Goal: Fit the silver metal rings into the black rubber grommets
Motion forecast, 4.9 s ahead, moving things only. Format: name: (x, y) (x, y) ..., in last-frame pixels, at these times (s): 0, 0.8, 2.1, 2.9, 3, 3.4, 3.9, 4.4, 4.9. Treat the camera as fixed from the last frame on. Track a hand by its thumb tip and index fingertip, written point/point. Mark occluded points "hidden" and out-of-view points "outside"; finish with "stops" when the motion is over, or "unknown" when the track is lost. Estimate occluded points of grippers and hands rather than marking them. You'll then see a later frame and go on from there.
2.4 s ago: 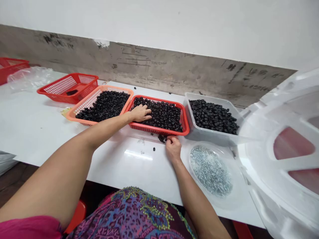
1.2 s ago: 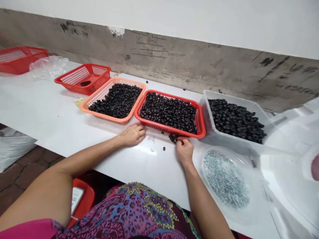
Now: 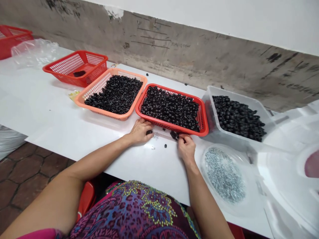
black rubber grommet: (149, 132) (151, 133) (152, 131) (156, 138) (156, 138) (160, 142) (157, 140) (158, 142) (155, 137)
silver metal ring: hidden hidden (159, 134) (162, 137) (162, 137) (166, 136) (161, 139) (158, 142) (155, 137)
left hand: (152, 135)/(154, 129) (151, 134)/(154, 131) (154, 135)/(154, 130) (157, 141)/(159, 138) (156, 140)/(159, 136) (160, 144)/(161, 141) (159, 143)/(158, 140) (158, 143)/(158, 142) (157, 139)/(156, 137)
right hand: (181, 139)/(177, 137) (182, 138)/(179, 135) (162, 137)/(157, 136) (164, 136)/(164, 134) (163, 136)/(164, 135) (167, 134)/(167, 133) (162, 138)/(162, 137) (163, 139)/(162, 138) (167, 146)/(164, 147)

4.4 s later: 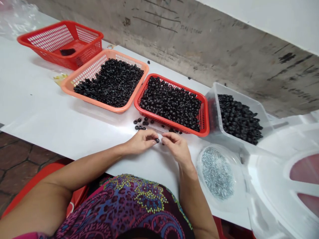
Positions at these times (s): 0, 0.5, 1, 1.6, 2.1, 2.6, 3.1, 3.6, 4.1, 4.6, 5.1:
small black rubber plug: (164, 142) (164, 142) (163, 138) (163, 138) (160, 139) (158, 138) (157, 140) (155, 141) (159, 142) hidden hidden
left hand: (157, 142)/(157, 140) (156, 137)/(155, 134) (156, 141)/(157, 136) (157, 141)/(157, 136) (158, 140)/(157, 137) (156, 140)/(157, 137) (154, 141)/(157, 142) (153, 143)/(156, 144) (156, 142)/(160, 145) (160, 145)/(165, 133) (158, 140)/(161, 132)
right hand: (162, 137)/(161, 136) (165, 143)/(162, 144) (162, 139)/(162, 137) (164, 139)/(163, 137) (163, 140)/(160, 139) (162, 141)/(157, 141) (157, 141)/(158, 142) (155, 142)/(156, 143) (159, 144)/(155, 140) (157, 144)/(151, 142) (156, 141)/(151, 136)

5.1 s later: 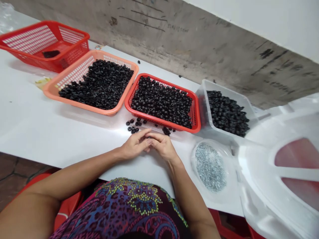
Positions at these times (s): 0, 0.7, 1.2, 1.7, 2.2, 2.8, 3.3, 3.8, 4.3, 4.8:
black rubber grommet: hidden (138, 130) (137, 130) (142, 126) (144, 131) (144, 132) (144, 132) (145, 133) (148, 136) (148, 142)
silver metal ring: hidden hidden hidden hidden hidden hidden hidden (154, 135) (152, 141) (149, 142)
left hand: (151, 140)/(154, 132) (137, 122)/(141, 120) (138, 130)/(139, 127) (142, 128)/(144, 127) (145, 134)/(144, 128) (145, 132)/(144, 128) (145, 133)/(145, 129) (145, 137)/(147, 130) (150, 141)/(149, 135) (151, 146)/(151, 143)
right hand: (148, 141)/(144, 137) (177, 126)/(174, 126) (172, 132)/(170, 133) (172, 137)/(171, 136) (169, 135)/(169, 132) (163, 136)/(159, 135) (152, 134)/(151, 132) (156, 135)/(151, 132) (152, 140)/(153, 139) (149, 143)/(152, 143)

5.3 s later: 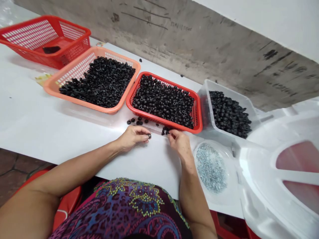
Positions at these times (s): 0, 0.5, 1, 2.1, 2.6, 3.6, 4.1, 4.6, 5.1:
small black rubber plug: hidden hidden (161, 132) (154, 137) (154, 137) (152, 139) (151, 139) hidden hidden
left hand: (150, 138)/(150, 134) (149, 137)/(149, 133) (150, 138)/(149, 134) (152, 141)/(153, 137) (151, 140)/(152, 134) (147, 139)/(152, 140) (147, 141)/(151, 142) (149, 140)/(154, 144) (151, 141)/(153, 139)
right hand: (170, 135)/(167, 134) (163, 133)/(163, 135) (162, 134)/(160, 134) (154, 137)/(153, 136) (156, 139)/(154, 138) (154, 140)/(151, 142) (151, 141)/(149, 142) (150, 143)/(149, 140) (154, 143)/(144, 133)

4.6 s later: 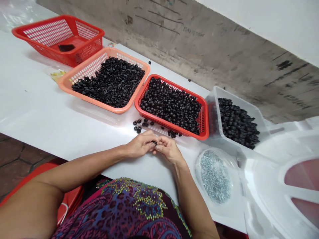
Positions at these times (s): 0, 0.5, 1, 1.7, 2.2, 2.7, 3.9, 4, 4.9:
black rubber grommet: hidden hidden hidden hidden hidden (139, 125) (152, 134) (153, 135) (155, 141)
silver metal ring: hidden hidden hidden hidden hidden hidden (158, 132) (158, 133) (157, 141)
left hand: (155, 143)/(159, 147) (157, 144)/(159, 142) (158, 149)/(164, 136) (155, 144)/(160, 129) (143, 125)/(146, 122) (143, 125)/(146, 122) (153, 137)/(153, 134) (153, 138)/(153, 135) (154, 143)/(157, 141)
right hand: (155, 146)/(154, 143) (160, 146)/(150, 136) (156, 145)/(151, 141) (234, 136)/(210, 124) (188, 139)/(185, 143) (176, 137)/(175, 136) (161, 136)/(156, 136) (161, 136)/(157, 137) (156, 140)/(156, 145)

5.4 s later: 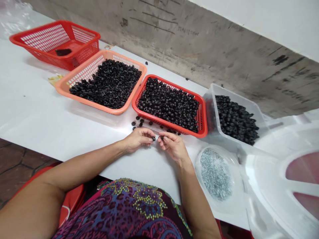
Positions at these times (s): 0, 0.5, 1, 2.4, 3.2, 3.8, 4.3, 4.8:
small black rubber plug: (162, 139) (161, 138) (157, 139) (155, 140) (153, 140) (153, 141) (155, 143) (156, 142)
left hand: (153, 142)/(154, 137) (154, 142)/(154, 137) (155, 141)/(155, 138) (151, 141)/(156, 141) (149, 141)/(155, 142) (150, 141)/(152, 142) (151, 143)/(155, 147) (153, 143)/(154, 143)
right hand: (162, 138)/(159, 134) (162, 137)/(162, 136) (158, 139)/(157, 137) (158, 142)/(154, 143) (156, 141)/(152, 142) (153, 141)/(152, 142) (155, 144)/(156, 142) (156, 142)/(157, 141)

